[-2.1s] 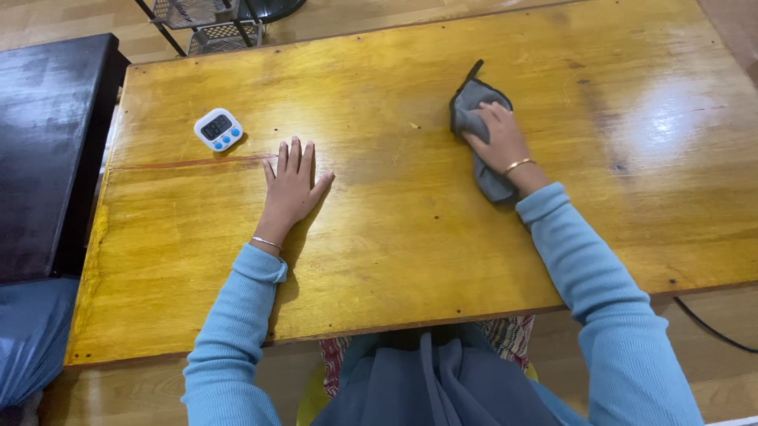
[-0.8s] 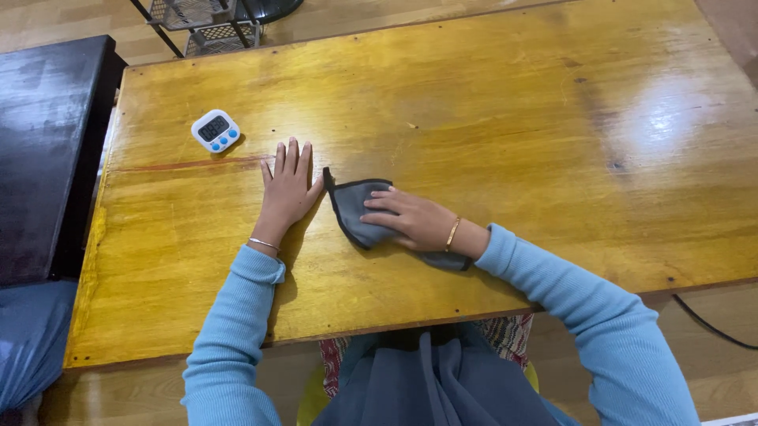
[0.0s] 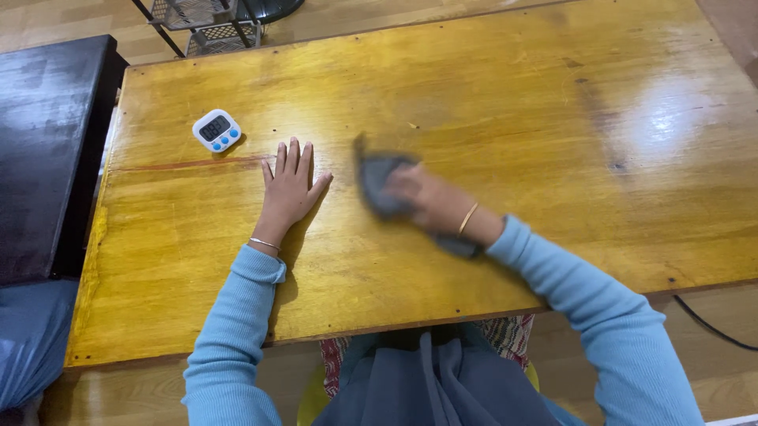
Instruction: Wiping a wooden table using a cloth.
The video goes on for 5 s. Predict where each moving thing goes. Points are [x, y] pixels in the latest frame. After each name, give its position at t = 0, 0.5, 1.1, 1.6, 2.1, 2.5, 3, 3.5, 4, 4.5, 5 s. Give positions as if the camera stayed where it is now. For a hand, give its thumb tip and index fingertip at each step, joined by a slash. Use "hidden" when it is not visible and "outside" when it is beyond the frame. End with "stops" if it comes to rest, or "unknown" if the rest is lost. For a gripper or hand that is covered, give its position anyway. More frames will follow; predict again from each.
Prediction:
gray cloth with black trim: [406, 196] [454, 151] [400, 203] [489, 131] [405, 199] [486, 134] [386, 227] [485, 132] [379, 242] [489, 130] [380, 234]
right hand: [410, 211]/[383, 191] [455, 159]/[437, 131] [404, 217]/[379, 193] [482, 136]/[479, 106] [414, 212]/[387, 188] [480, 145]/[467, 115] [395, 236]/[364, 219] [475, 143]/[466, 112] [395, 257]/[358, 244] [482, 132]/[484, 104] [386, 251]/[357, 230]

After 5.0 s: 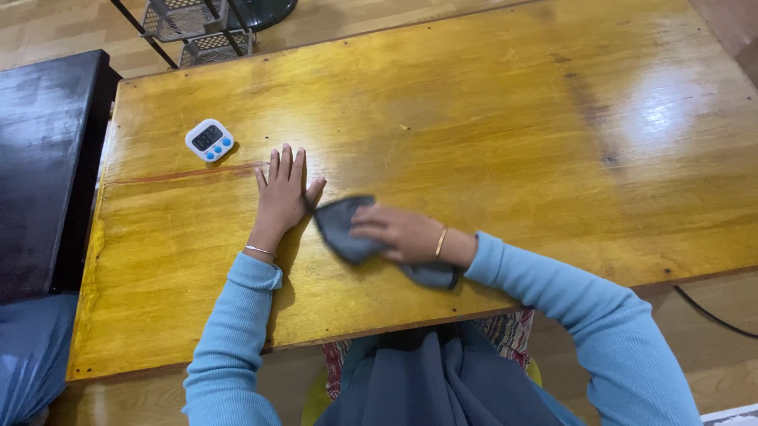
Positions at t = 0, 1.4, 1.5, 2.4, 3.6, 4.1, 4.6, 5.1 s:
gray cloth with black trim: [374, 238] [419, 171] [419, 173] [447, 150] [431, 164] [469, 138] [410, 186] [478, 133]
right hand: [382, 254]/[351, 234] [416, 186]/[401, 157] [412, 189]/[399, 160] [441, 163]/[431, 132] [431, 178]/[416, 148] [465, 149]/[454, 120] [417, 200]/[395, 174] [470, 138]/[466, 109]

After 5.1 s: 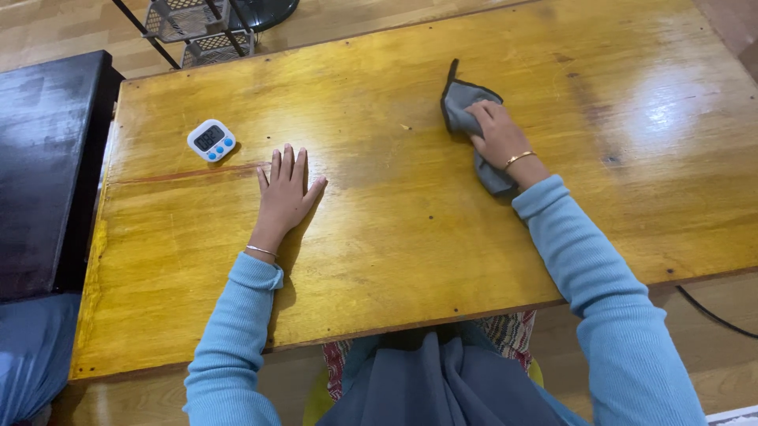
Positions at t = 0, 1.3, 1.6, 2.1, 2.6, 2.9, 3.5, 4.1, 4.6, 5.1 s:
gray cloth with black trim: [478, 133] [413, 180] [396, 204] [460, 142] [420, 173] [476, 131] [380, 226] [381, 224] [454, 146] [445, 154]
right hand: [471, 138]/[467, 108] [419, 196]/[396, 169] [407, 213]/[377, 197] [460, 150]/[447, 122] [429, 183]/[404, 158] [474, 136]/[467, 108] [390, 239]/[361, 223] [392, 235]/[363, 221] [462, 153]/[439, 129] [448, 165]/[433, 136]

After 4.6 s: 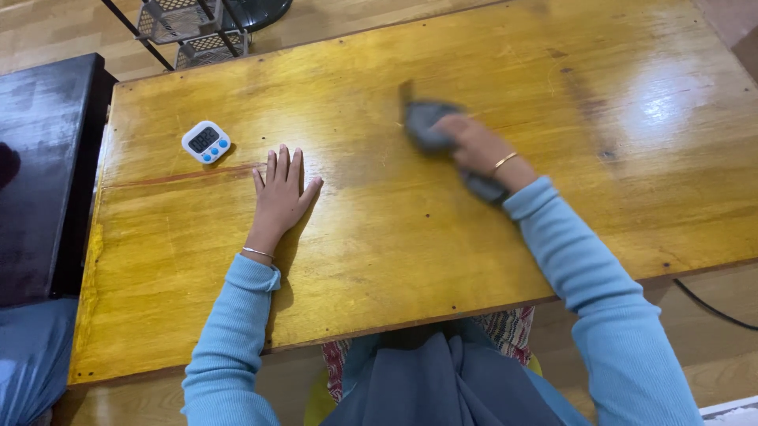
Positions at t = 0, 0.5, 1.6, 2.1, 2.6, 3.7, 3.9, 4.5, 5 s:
gray cloth with black trim: [450, 144] [441, 153] [395, 196] [441, 151] [382, 218] [458, 135] [434, 155] [404, 182] [390, 209]
right hand: [458, 151]/[435, 127] [444, 164]/[429, 135] [402, 206]/[377, 187] [440, 162]/[421, 136] [392, 225]/[365, 215] [458, 146]/[443, 118] [438, 166]/[420, 137] [414, 191]/[389, 170] [401, 221]/[372, 199]

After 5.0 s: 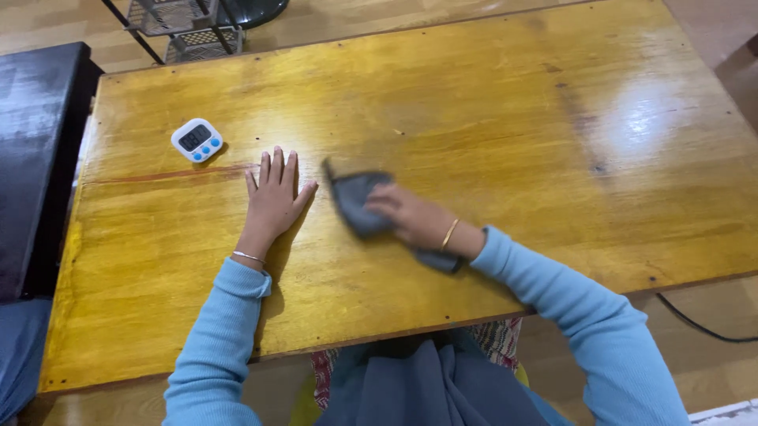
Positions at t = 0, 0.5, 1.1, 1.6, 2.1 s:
gray cloth with black trim: [385, 215] [411, 179] [378, 231] [424, 159] [380, 223]
left hand: [314, 186]/[292, 152] [316, 186]/[294, 151] [317, 180]/[297, 146] [315, 184]/[301, 152] [320, 198]/[309, 167]
right hand: [395, 228]/[368, 206] [417, 193]/[396, 169] [384, 244]/[360, 229] [429, 171]/[413, 145] [382, 237]/[356, 215]

